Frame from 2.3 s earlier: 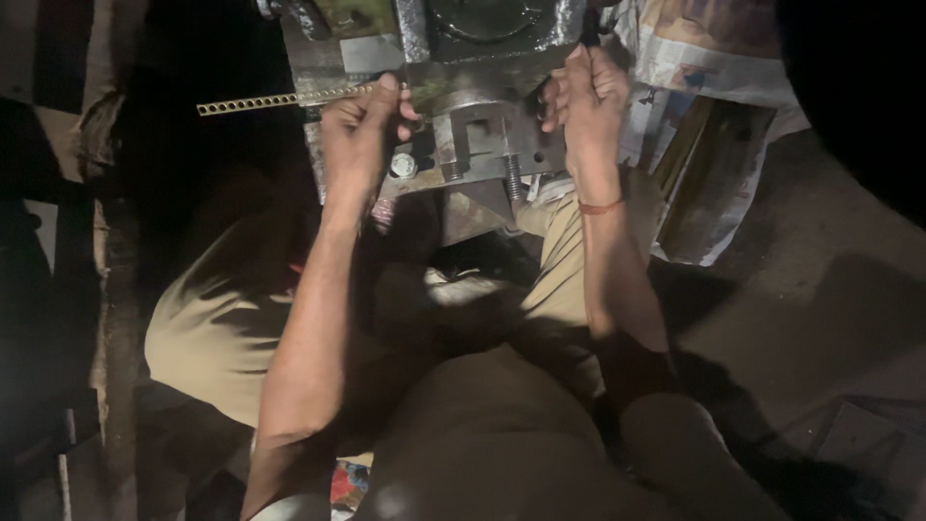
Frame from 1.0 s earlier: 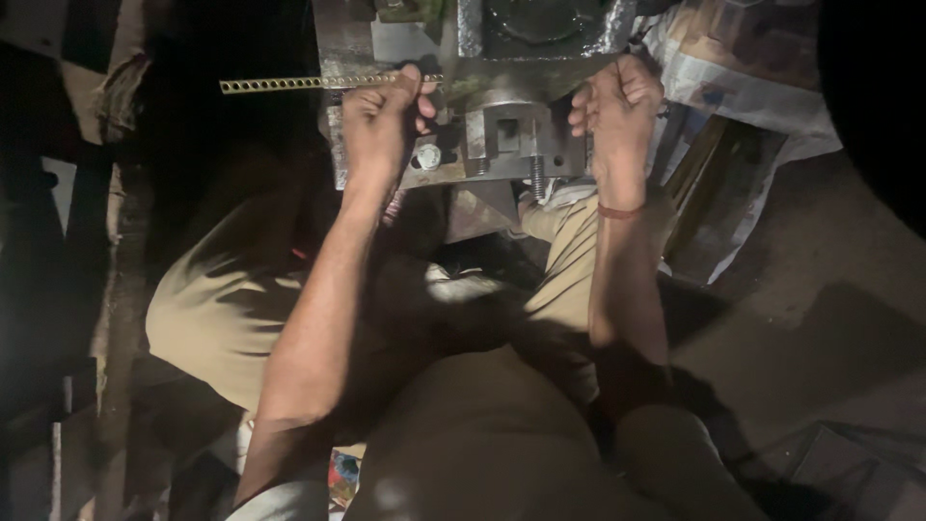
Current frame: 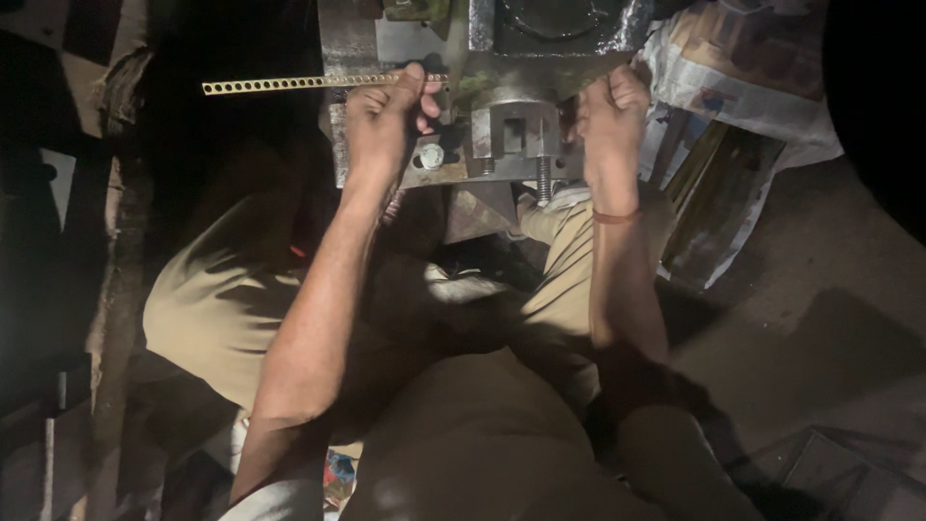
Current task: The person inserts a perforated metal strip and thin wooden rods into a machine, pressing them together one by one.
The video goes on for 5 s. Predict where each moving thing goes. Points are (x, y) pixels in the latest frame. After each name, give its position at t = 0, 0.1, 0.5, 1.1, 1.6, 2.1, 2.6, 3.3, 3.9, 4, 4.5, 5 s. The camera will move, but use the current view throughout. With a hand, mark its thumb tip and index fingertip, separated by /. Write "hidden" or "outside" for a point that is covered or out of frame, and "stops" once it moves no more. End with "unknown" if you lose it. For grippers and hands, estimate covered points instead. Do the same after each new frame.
perforated brass strip: (326, 81) (324, 82) (320, 77) (319, 81) (320, 82) (315, 74) (310, 77) (302, 77) (309, 73) (307, 74) (269, 101) (247, 80)
left hand: (419, 66)/(439, 95) (415, 67)/(437, 94) (410, 64)/(434, 92) (412, 69)/(432, 88) (396, 73)/(418, 100) (385, 73)/(406, 94) (389, 78)/(405, 103) (389, 78)/(407, 100) (387, 79)/(405, 99) (384, 78)/(404, 100) (402, 93)/(417, 117) (400, 80)/(409, 101)
right hand: (594, 73)/(603, 93) (598, 73)/(598, 86) (595, 72)/(597, 87) (583, 71)/(586, 87) (581, 82)/(594, 84) (577, 80)/(585, 83) (573, 82)/(577, 79) (558, 83)/(560, 74) (574, 82)/(585, 61) (585, 74)/(571, 76) (546, 97)/(544, 102) (548, 92)/(560, 97)

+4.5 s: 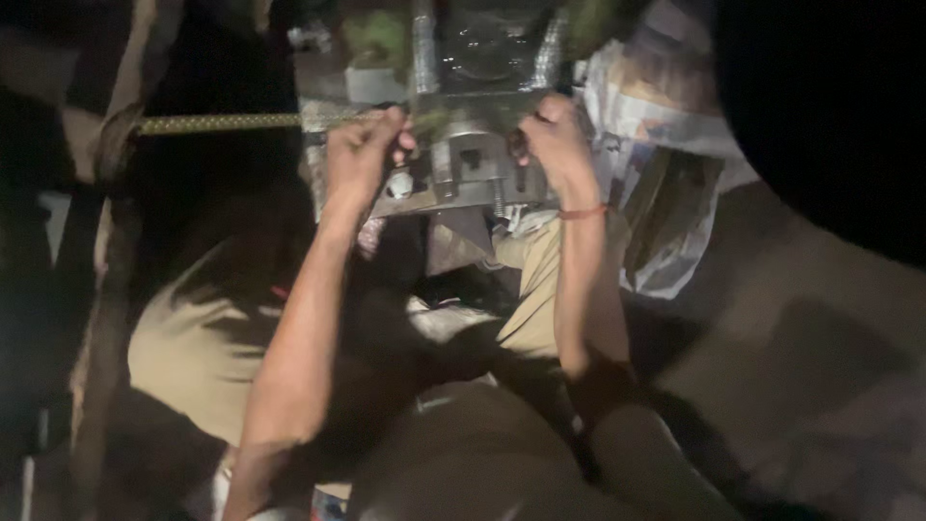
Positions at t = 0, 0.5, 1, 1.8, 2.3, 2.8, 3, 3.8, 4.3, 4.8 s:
perforated brass strip: (272, 120) (255, 99) (252, 102) (252, 98) (247, 78) (277, 84) (272, 80) (282, 75) (295, 83) (274, 85)
left hand: (397, 114)/(409, 136) (394, 103)/(402, 122) (388, 107)/(397, 124) (401, 110)/(409, 127) (338, 99)/(294, 76) (334, 93)/(301, 88) (326, 95)/(293, 86) (331, 82)/(318, 90) (342, 79)/(344, 111) (366, 77)/(372, 104)
right hand: (524, 121)/(522, 125) (525, 118)/(536, 122) (520, 122)/(534, 116) (528, 121)/(537, 112) (619, 176)/(619, 168) (610, 253)/(613, 257) (616, 258)/(615, 257) (615, 261)/(619, 261) (623, 253)/(623, 256) (658, 259)/(652, 255)

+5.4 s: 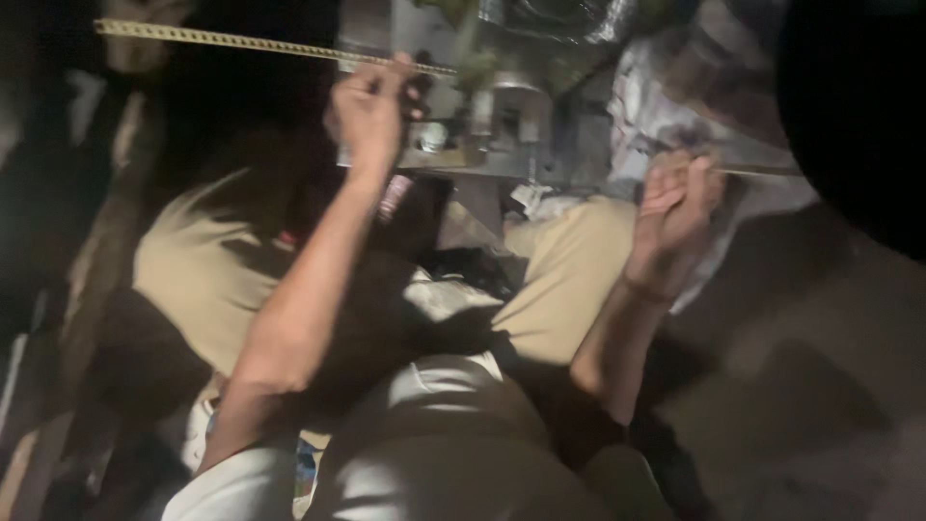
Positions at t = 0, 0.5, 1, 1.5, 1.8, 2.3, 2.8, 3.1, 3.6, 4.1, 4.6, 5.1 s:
perforated brass strip: (272, 46) (257, 48) (272, 49) (277, 57) (289, 98) (194, 64) hidden hidden hidden hidden hidden hidden
plain thin brass strip: (745, 171) (690, 111) (690, 110) (683, 114) (672, 141) (655, 182) (636, 227) (669, 239) (709, 175) (684, 119) (698, 75) (705, 74)
left hand: (404, 60)/(412, 77) (385, 58)/(398, 83) (381, 55)/(396, 79) (318, 48)/(332, 79) (329, 103)/(338, 106) (152, 91)/(203, 103) (506, 282)/(506, 261) (496, 260)/(490, 266) (461, 131)/(458, 141) (451, 103)/(450, 110) (486, 41)/(481, 55) (472, 33)/(473, 45)
right hand: (702, 169)/(697, 161) (654, 115)/(653, 98) (653, 119)/(656, 110) (650, 125)/(651, 110) (625, 146)/(617, 141) (600, 181)/(592, 175) (535, 252)/(532, 259) (622, 236)/(604, 229) (677, 145)/(654, 137) (668, 103)/(644, 101) (679, 64)/(650, 67) (682, 63)/(656, 69)

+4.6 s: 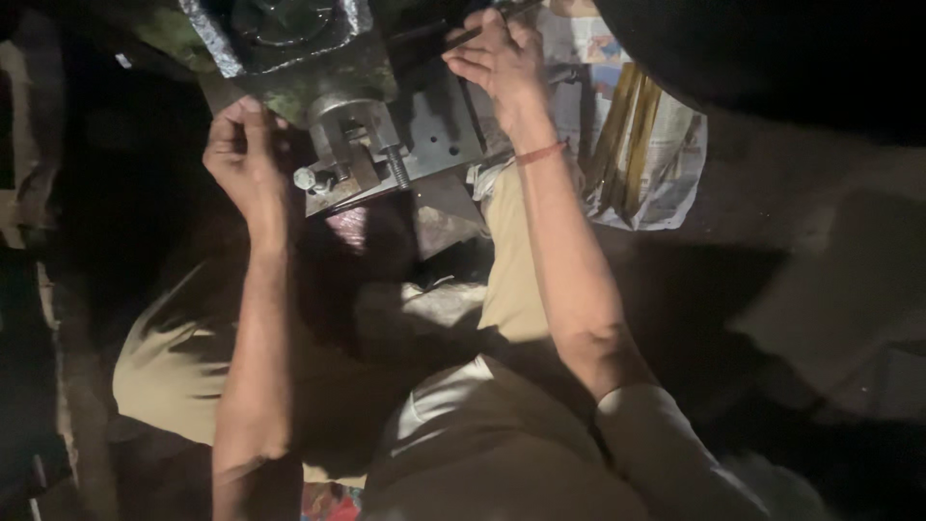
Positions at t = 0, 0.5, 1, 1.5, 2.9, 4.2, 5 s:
plain thin brass strip: (524, 9) (528, 5) (551, 8) (539, 7) (530, 10) (527, 16) (509, 26)
left hand: (251, 104)/(264, 115) (237, 102)/(253, 109) (239, 99)/(255, 106) (236, 104)/(252, 106) (223, 112)/(245, 115) (215, 127)/(238, 125) (167, 212)/(189, 206)
right hand: (493, 9)/(473, 24) (495, 7)/(479, 24) (497, 20)/(480, 30) (488, 16)/(474, 28) (473, 27)/(461, 34) (480, 31)/(466, 34) (464, 60)/(448, 36)

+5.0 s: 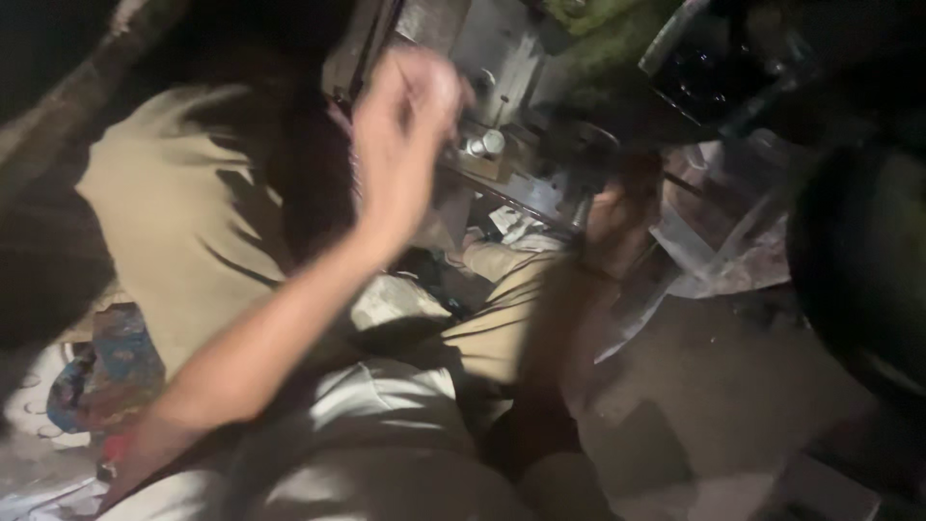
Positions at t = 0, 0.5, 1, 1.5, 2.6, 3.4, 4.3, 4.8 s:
plain thin brass strip: (680, 184) (670, 175) (668, 164) (659, 169) (694, 182) (693, 189) (694, 187) (688, 192)
left hand: (446, 92)/(450, 100) (517, 469)/(514, 430) (510, 506)/(515, 447) (508, 497)/(520, 426) (492, 187)/(478, 193) (509, 88)/(503, 104) (500, 90)/(493, 94) (504, 82)/(492, 91)
right hand: (627, 168)/(633, 144) (602, 185)/(602, 164) (606, 187)/(602, 170) (606, 209)/(599, 194) (660, 163)/(651, 154) (663, 166)/(658, 156) (674, 167)/(665, 142) (655, 163)/(647, 136)

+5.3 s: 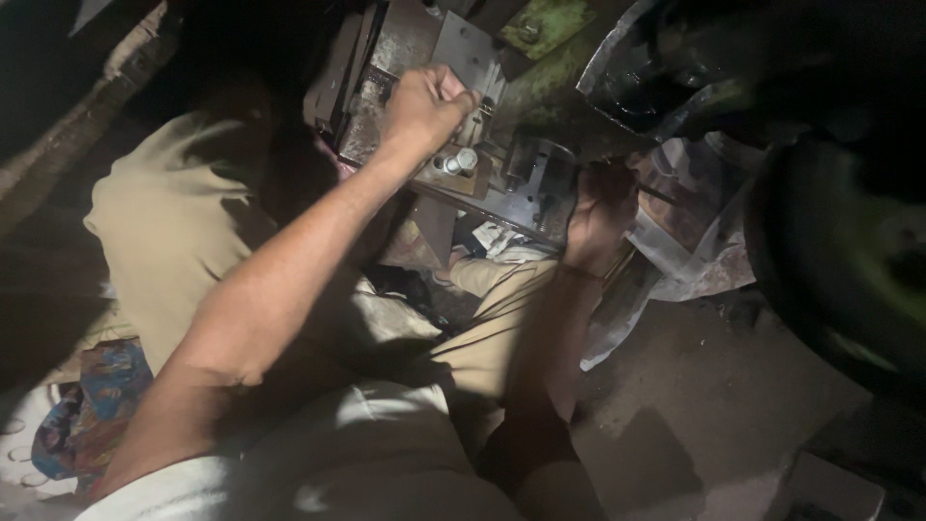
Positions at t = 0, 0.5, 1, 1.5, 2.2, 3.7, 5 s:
right hand: (629, 171)/(620, 162) (634, 175)/(621, 153) (619, 169)/(616, 153) (633, 175)/(615, 169) (634, 176)/(618, 157) (638, 178)/(615, 166) (639, 178)/(617, 187)

